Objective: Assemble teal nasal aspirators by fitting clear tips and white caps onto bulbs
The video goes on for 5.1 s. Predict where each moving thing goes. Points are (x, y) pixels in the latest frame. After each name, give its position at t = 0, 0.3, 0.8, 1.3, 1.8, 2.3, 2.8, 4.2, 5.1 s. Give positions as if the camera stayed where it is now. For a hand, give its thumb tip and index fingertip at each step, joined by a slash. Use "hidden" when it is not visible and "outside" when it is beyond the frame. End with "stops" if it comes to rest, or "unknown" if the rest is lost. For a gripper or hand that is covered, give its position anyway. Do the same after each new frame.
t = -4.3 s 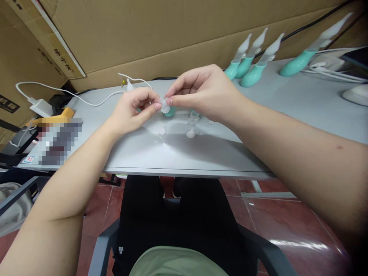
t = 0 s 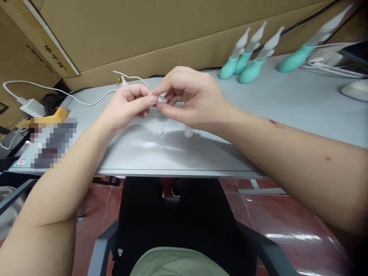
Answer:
clear plastic tube connector: (160, 99) (160, 99) (159, 100) (160, 100) (160, 101) (162, 101) (162, 102) (162, 103) (162, 106)
left hand: (163, 98)/(150, 102) (160, 98)/(148, 103) (156, 102)/(143, 102) (162, 99)/(146, 103) (163, 102)/(145, 102) (167, 97)/(146, 105) (161, 99)/(145, 105) (165, 100)/(148, 108) (165, 103)/(149, 108)
right hand: (164, 108)/(155, 104) (163, 106)/(156, 102) (161, 104)/(154, 102) (165, 107)/(158, 107) (167, 107)/(155, 104) (163, 104)/(154, 103) (164, 108)/(154, 105) (156, 107)/(153, 106) (164, 112)/(156, 109)

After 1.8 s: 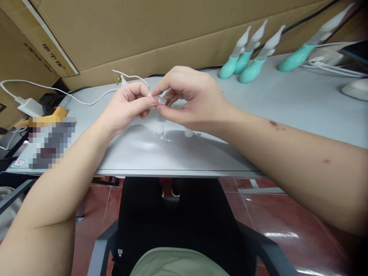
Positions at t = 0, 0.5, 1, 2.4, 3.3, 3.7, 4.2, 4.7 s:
left hand: (162, 102)/(144, 102) (166, 96)/(145, 104) (160, 98)/(144, 105) (164, 100)/(147, 107) (164, 103)/(148, 108) (161, 102)/(150, 107) (168, 97)/(149, 105) (162, 90)/(152, 99)
right hand: (166, 107)/(155, 104) (162, 104)/(153, 103) (164, 108)/(153, 104) (155, 107)/(152, 106) (163, 112)/(155, 109) (160, 111)/(154, 107) (158, 103)/(151, 100) (162, 102)/(150, 96)

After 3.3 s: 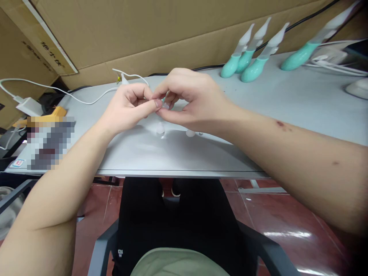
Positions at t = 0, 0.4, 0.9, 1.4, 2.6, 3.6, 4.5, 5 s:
clear plastic tube connector: (163, 105) (163, 104) (163, 100) (160, 94) (172, 79) (170, 80) (170, 83) (170, 84)
assembled teal nasal aspirator: (125, 81) (125, 81) (125, 81) (125, 81) (128, 95) (136, 94) (134, 88) (131, 92)
left hand: (165, 102)/(149, 107) (162, 102)/(151, 106) (170, 96)/(150, 105) (163, 89)/(152, 98) (134, 91)/(129, 72) (141, 98)/(140, 93) (137, 102)/(137, 93) (136, 106)/(133, 97)
right hand: (164, 112)/(157, 108) (161, 110)/(155, 106) (159, 102)/(152, 99) (163, 101)/(151, 95) (158, 90)/(176, 77) (162, 91)/(173, 80) (157, 88)/(172, 84) (158, 93)/(171, 85)

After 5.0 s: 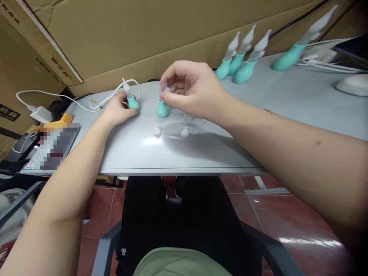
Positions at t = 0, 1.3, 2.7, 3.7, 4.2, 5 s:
assembled teal nasal aspirator: (131, 98) (136, 94) (126, 93) (129, 96) (124, 103) (118, 97)
left hand: (136, 111)/(134, 102) (136, 107)/(128, 100) (126, 97)/(129, 90) (129, 102)/(127, 93) (127, 108)/(123, 86) (159, 108)/(162, 92)
right hand: (154, 99)/(165, 91) (156, 100)/(165, 93) (160, 97)/(166, 90) (156, 96)/(164, 89) (165, 95)/(165, 90) (158, 93)/(165, 85)

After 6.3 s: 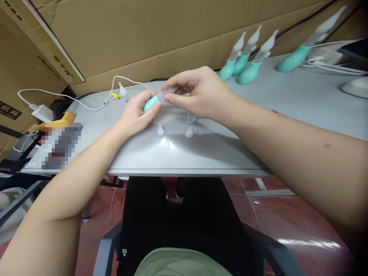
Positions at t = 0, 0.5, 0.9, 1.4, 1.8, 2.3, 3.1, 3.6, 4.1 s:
clear plastic tube connector: (165, 94) (165, 100) (164, 102) (163, 105) (162, 102) (154, 92) (155, 95) (155, 96) (159, 105)
teal bulb: (151, 103) (151, 106) (150, 108) (148, 110) (148, 109) (140, 100) (139, 102) (139, 103) (143, 110)
white nozzle cap: (160, 130) (160, 130) (160, 130) (160, 130) (160, 130) (160, 130) (164, 90) (163, 93) (168, 105)
left hand: (166, 102)/(159, 102) (166, 105)/(161, 98) (163, 109)/(162, 94) (163, 116)/(162, 90) (159, 114)/(161, 86) (152, 99)/(152, 91) (154, 102)/(152, 99) (155, 103)/(153, 97) (156, 113)/(155, 103)
right hand: (158, 101)/(162, 96) (162, 107)/(160, 100) (164, 110)/(161, 103) (163, 114)/(158, 105) (161, 111)/(155, 101) (157, 117)/(161, 114) (160, 95)/(167, 86) (159, 100)/(166, 91) (163, 110)/(174, 109)

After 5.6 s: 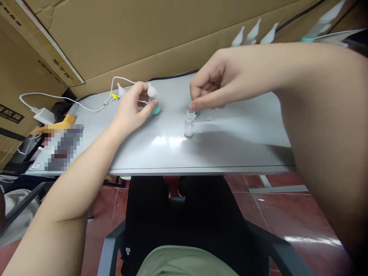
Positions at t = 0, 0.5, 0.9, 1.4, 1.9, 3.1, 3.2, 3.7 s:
white nozzle cap: (152, 91) (152, 83) stops
white nozzle cap: (189, 131) (189, 131) (189, 131) (189, 128) (183, 116) (167, 81) stops
tiny clear valve piece: (199, 131) (199, 131) (197, 131) (193, 122) (188, 109) hidden hidden hidden
left hand: (158, 100)/(149, 95) (158, 102)/(146, 72) (155, 106)/(155, 68) (185, 133)/(181, 126) (189, 114)/(176, 117) (162, 74)/(163, 88) (163, 76)/(164, 87) (164, 78)/(165, 88)
right hand: (189, 106)/(203, 108) (203, 130)/(202, 122) (197, 129)/(201, 125) (209, 122)/(205, 127) (190, 108)/(186, 113) (171, 83)/(173, 77) (171, 82)/(173, 78) (169, 87)/(172, 77)

